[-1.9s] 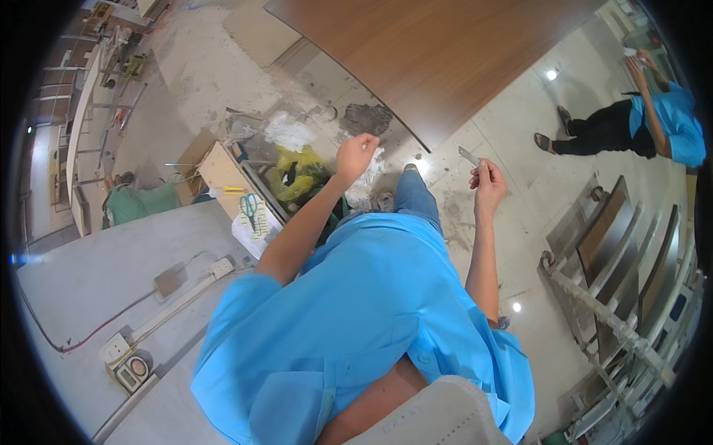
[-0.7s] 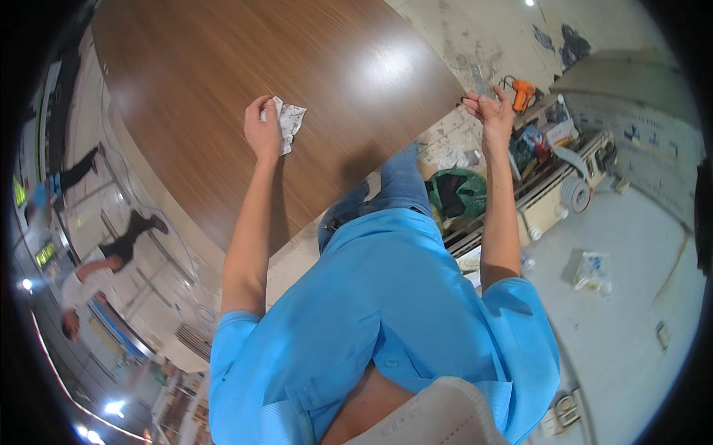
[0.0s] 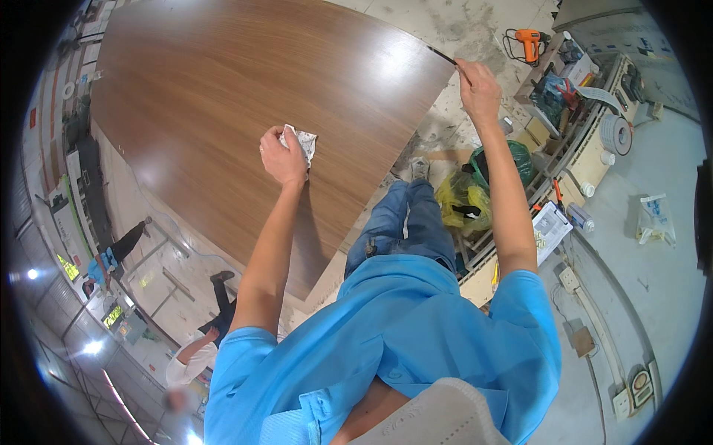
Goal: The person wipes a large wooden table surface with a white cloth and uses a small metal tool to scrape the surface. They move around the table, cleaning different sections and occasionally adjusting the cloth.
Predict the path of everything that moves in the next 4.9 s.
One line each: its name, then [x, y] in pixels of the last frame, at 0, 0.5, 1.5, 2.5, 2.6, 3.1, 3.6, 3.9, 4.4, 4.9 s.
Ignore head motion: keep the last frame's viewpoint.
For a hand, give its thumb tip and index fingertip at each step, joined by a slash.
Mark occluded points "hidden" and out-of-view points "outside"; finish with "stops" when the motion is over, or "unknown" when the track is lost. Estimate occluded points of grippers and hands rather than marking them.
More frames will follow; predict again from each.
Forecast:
crumpled white cloth: [302, 145] [299, 146] [434, 88] [425, 93] [429, 87] [425, 92] [425, 85] [423, 87] stops
thin metal scraper blade: [443, 56] [439, 58] [454, 63] [446, 76] [450, 68] [447, 72] stops
left hand: [287, 129]/[280, 130] [285, 130]/[278, 133] [445, 66]/[442, 62] [437, 69]/[433, 66] [436, 68]/[432, 65] [436, 68]/[431, 65] [434, 64]/[430, 62] [432, 64]/[427, 62] [429, 69]/[424, 66] [427, 70]/[424, 68]
right hand: [460, 68]/[456, 61] [459, 76]/[452, 64] [474, 75]/[473, 68] [466, 79]/[467, 74] [466, 80]/[466, 76] [465, 78]/[465, 73] [461, 79]/[461, 74] stops

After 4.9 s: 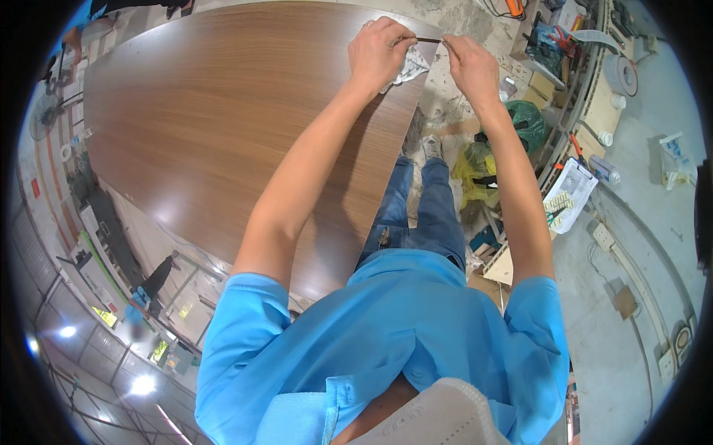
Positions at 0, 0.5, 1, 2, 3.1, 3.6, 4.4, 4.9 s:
crumpled white cloth: [411, 67] [386, 136] [369, 191] [378, 176] [347, 254] [336, 293] [334, 280] [332, 287]
thin metal scraper blade: [429, 40] [408, 108] [384, 166] [393, 152] [359, 237] [345, 278] [351, 263] [348, 269]
left hand: [411, 45]/[407, 44] [390, 111]/[386, 109] [369, 166]/[365, 163] [376, 159]/[371, 155] [346, 241]/[345, 237] [336, 279]/[335, 276] [338, 265]/[338, 261] [337, 273]/[336, 269]
right hand: [452, 51]/[446, 43] [435, 120]/[428, 110] [407, 177]/[400, 170] [415, 162]/[411, 156] [379, 244]/[372, 237] [363, 282]/[357, 278] [368, 268]/[364, 265] [364, 272]/[364, 272]

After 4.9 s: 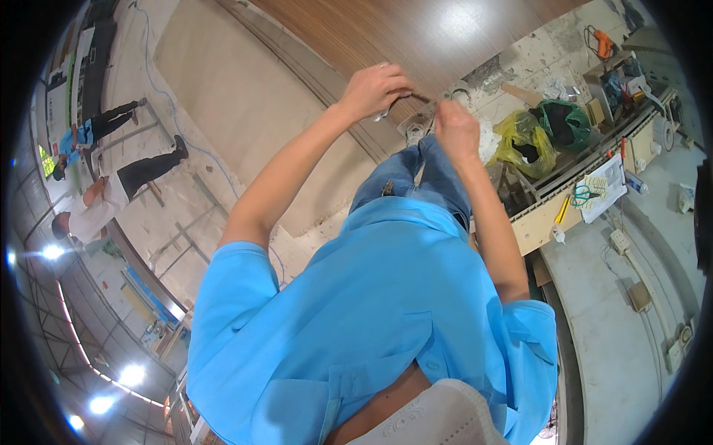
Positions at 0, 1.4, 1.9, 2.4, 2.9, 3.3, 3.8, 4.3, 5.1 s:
crumpled white cloth: [381, 115] [373, 113] [375, 115] [360, 124] [352, 128] [435, 101] [470, 10] [442, 3] [443, 5]
thin metal scraper blade: [422, 98] [410, 109] [412, 107] [394, 121] [392, 130] [466, 100] [573, 37] [597, 1] outside
left hand: [404, 95]/[406, 90] [395, 103]/[395, 99] [397, 104]/[397, 100] [383, 117]/[381, 111] [381, 122]/[382, 117] [463, 90]/[470, 81] outside outside outside
right hand: [438, 113]/[439, 112] [420, 131]/[421, 125] [418, 133]/[419, 124] [408, 140]/[408, 135] [397, 146]/[401, 144] [463, 114]/[465, 111] [565, 41]/[566, 47] [597, 8]/[597, 6] [596, 7]/outside

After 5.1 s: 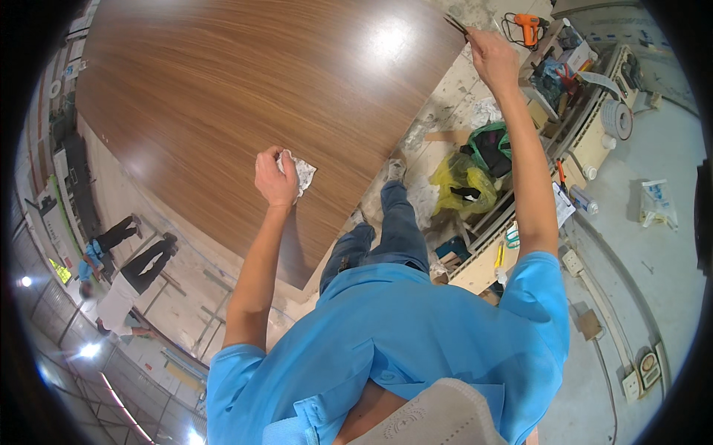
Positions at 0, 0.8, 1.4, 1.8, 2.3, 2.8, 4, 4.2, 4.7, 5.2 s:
crumpled white cloth: [299, 174] [299, 173] [300, 172] [297, 172] [299, 171] [301, 172] [267, 218] [265, 216] [261, 229] [265, 223]
thin metal scraper blade: [458, 24] [441, 51] [386, 129] [485, 29] [422, 80] [473, 22] [303, 274] [325, 238] [480, 7] [420, 82]
left hand: [286, 152]/[281, 150] [285, 151]/[279, 150] [286, 150]/[279, 149] [284, 149]/[279, 148] [286, 149]/[280, 148] [286, 149]/[280, 147] [257, 207]/[243, 196] [253, 206]/[240, 196] [250, 218]/[240, 209] [253, 213]/[242, 204]
right hand: [473, 46]/[465, 34] [459, 64]/[450, 52] [407, 150]/[398, 135] [475, 40]/[480, 33] [438, 94]/[430, 79] [475, 31]/[476, 24] [318, 282]/[306, 277] [338, 243]/[332, 236] [480, 21]/[482, 13] [433, 92]/[429, 80]

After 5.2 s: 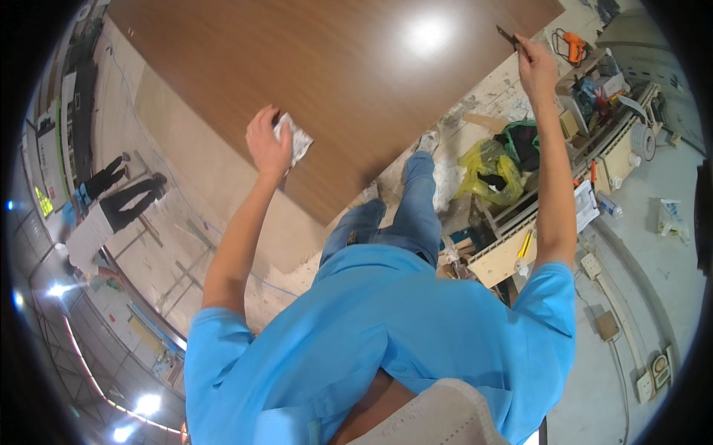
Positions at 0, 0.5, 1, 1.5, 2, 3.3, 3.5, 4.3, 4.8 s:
crumpled white cloth: [295, 139] [305, 125] [296, 136] [288, 146] [301, 131] [289, 148] [290, 147] [307, 127] [306, 127]
thin metal scraper blade: [507, 36] [327, 200] [510, 47] [564, 11] [466, 81] [557, 2] [540, 9] [353, 179] [422, 131]
left hand: [285, 123]/[274, 109] [295, 108]/[284, 97] [286, 118]/[276, 106] [278, 131]/[269, 118] [291, 114]/[281, 102] [279, 131]/[270, 120] [280, 130]/[271, 119] [297, 111]/[286, 100] [296, 109]/[286, 98]
right hand: [517, 47]/[515, 36] [352, 210]/[339, 198] [504, 64]/[505, 60] [562, 15]/[566, 13] [473, 92]/[473, 80] [562, 12]/[562, 4] [552, 24]/[547, 13] [375, 195]/[363, 175] [422, 143]/[423, 132]

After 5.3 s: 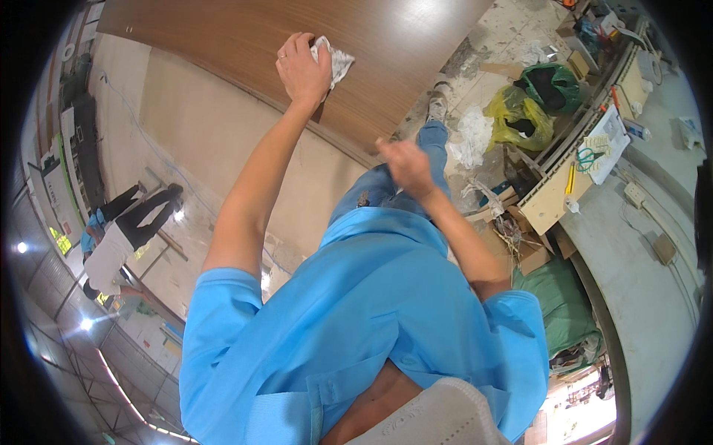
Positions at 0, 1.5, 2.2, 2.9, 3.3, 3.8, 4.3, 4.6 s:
crumpled white cloth: [335, 62] outside outside [478, 1] outside outside stops
thin metal scraper blade: [373, 147] outside outside outside outside outside stops
left hand: [329, 46]/[317, 35] outside outside outside outside outside outside outside
right hand: [393, 155]/[379, 143] outside outside outside outside outside stops

